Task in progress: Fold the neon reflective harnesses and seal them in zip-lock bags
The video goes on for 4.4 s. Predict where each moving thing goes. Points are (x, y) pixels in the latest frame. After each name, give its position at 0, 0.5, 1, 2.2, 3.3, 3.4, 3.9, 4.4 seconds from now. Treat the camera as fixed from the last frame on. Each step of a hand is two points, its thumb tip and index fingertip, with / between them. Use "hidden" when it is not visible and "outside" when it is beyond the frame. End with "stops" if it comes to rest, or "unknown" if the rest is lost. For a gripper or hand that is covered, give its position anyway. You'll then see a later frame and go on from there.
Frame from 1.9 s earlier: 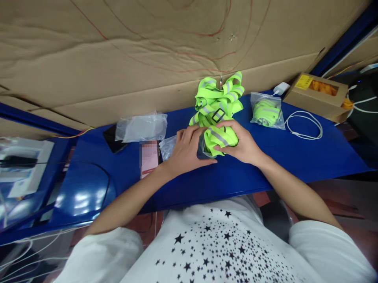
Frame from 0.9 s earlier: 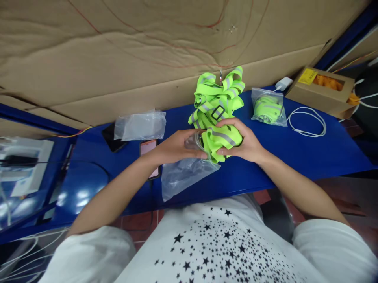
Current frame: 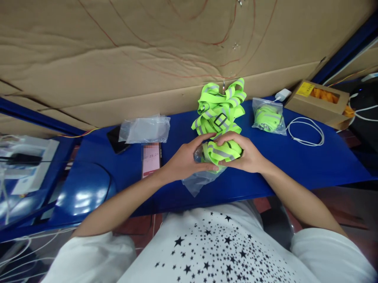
neon reflective harness: (223, 152) (224, 158) (220, 161) (209, 180) (194, 176) (196, 171) (194, 174) (193, 172)
clear zip-lock bag: (201, 175) (203, 178) (204, 181) (209, 182) (194, 170) (196, 164) (193, 168) (193, 168)
left hand: (220, 170)/(216, 135) (225, 170)/(219, 137) (229, 174)/(224, 137) (222, 191)/(219, 152) (202, 167)/(206, 136) (200, 165)/(207, 142) (193, 158)/(203, 150) (190, 153)/(197, 149)
right hand: (218, 164)/(216, 145) (219, 166)/(215, 153) (221, 166)/(213, 156) (212, 183)/(203, 177) (219, 171)/(209, 148) (217, 163)/(208, 140) (210, 155)/(212, 153) (211, 149)/(218, 154)

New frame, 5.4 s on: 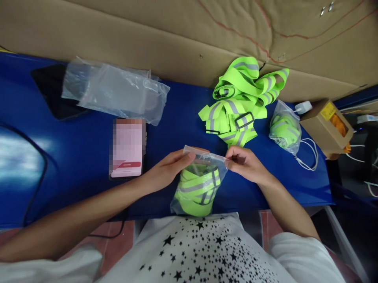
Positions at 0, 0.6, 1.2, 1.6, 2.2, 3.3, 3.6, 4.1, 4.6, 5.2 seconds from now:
neon reflective harness: (197, 189) (200, 196) (199, 196) (198, 195) (194, 200) (199, 144) (175, 87) (179, 92) stops
clear zip-lock bag: (198, 182) (201, 189) (201, 189) (200, 189) (198, 192) (202, 127) (184, 81) (189, 90) stops
clear zip-lock bag: (121, 91) (121, 91) (121, 91) (121, 91) (121, 91) (125, 91) (48, 35) (103, 79) stops
left hand: (199, 154)/(208, 155) (203, 167)/(212, 162) (202, 164)/(207, 165) (199, 159)/(197, 166) (201, 167)/(202, 169) (105, 98)/(83, 80) (7, 59)/outside (80, 89)/(84, 66) unknown
right hand: (223, 163)/(227, 165) (220, 169)/(221, 170) (215, 171)/(217, 169) (213, 169)/(212, 167) (207, 172)/(208, 170) (233, 107)/(231, 109) (207, 60)/(210, 38) (253, 102)/(245, 90) (276, 118)/(269, 107) (235, 127)/(231, 103)

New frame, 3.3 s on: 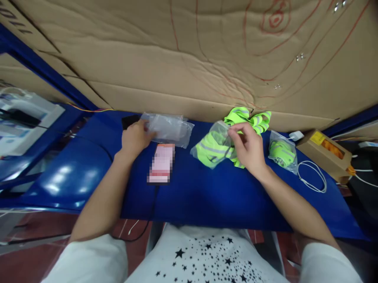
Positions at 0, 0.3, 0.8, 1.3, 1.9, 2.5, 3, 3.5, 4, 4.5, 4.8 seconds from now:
neon reflective harness: (211, 149) (198, 123) (201, 125) stops
clear zip-lock bag: (213, 145) (202, 120) (205, 125) stops
neon reflective harness: (236, 149) (236, 149) (236, 149) (236, 149) (230, 145) (248, 138) (234, 149) (232, 151) (221, 145) (221, 146) (225, 150)
clear zip-lock bag: (167, 127) (143, 106) (162, 121) (162, 122) (161, 122) (160, 126) stops
left hand: (156, 131)/(148, 122) (129, 116)/(124, 110) (153, 126)/(157, 116) unknown
right hand: (229, 131)/(229, 133) (216, 110)/(217, 101) (242, 129)/(238, 123) (262, 139)/(258, 133) (236, 147)/(233, 131) (256, 142)/(274, 114) (268, 149)/(264, 112) (237, 150)/(234, 132) (228, 147)/(217, 140) (233, 144)/(238, 110) (242, 143)/(233, 122)

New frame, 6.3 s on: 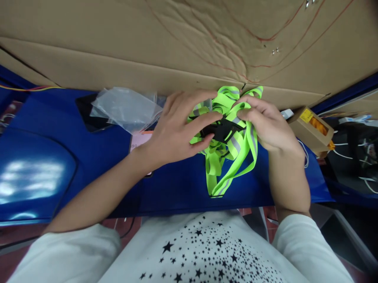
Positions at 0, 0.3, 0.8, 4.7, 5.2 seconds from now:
neon reflective harness: (226, 141) (227, 138) (215, 148) hidden hidden
left hand: (209, 135)/(223, 120) (211, 138)/(219, 121) (211, 138)/(208, 131) unknown
right hand: (236, 114)/(234, 115) (233, 107)/(232, 103) (219, 137)/(206, 115) unknown

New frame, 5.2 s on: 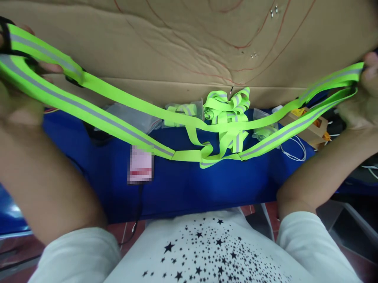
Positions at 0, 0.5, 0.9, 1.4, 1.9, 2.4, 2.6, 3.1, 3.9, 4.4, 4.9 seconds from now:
neon reflective harness: hidden (206, 143) (206, 135) (198, 139) (202, 131) (217, 123) (217, 130) (210, 131) (210, 130) (210, 140) (203, 136)

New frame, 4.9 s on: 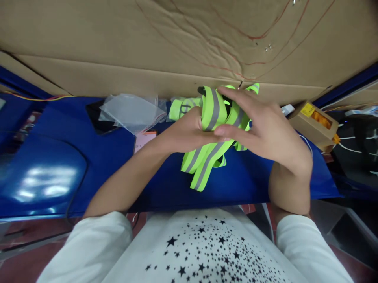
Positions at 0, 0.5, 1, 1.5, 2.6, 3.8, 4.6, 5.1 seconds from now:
neon reflective harness: (213, 130) (230, 121) (217, 126) (227, 122) (219, 134) (208, 127) (210, 127) (223, 116)
left hand: (235, 144)/(227, 131) (244, 160)/(241, 151) (232, 148)/(233, 140) (237, 150)/(238, 151) (226, 153)/(240, 143) (224, 136)/(216, 134) (228, 138)/(226, 129) (232, 148)/(230, 142)
right hand: (213, 128)/(209, 99) (239, 90)/(245, 118) (203, 131)/(203, 104) (234, 92)/(231, 86) (218, 109)/(225, 113) (205, 141)/(202, 94) (207, 120)/(204, 95) (222, 101)/(228, 95)

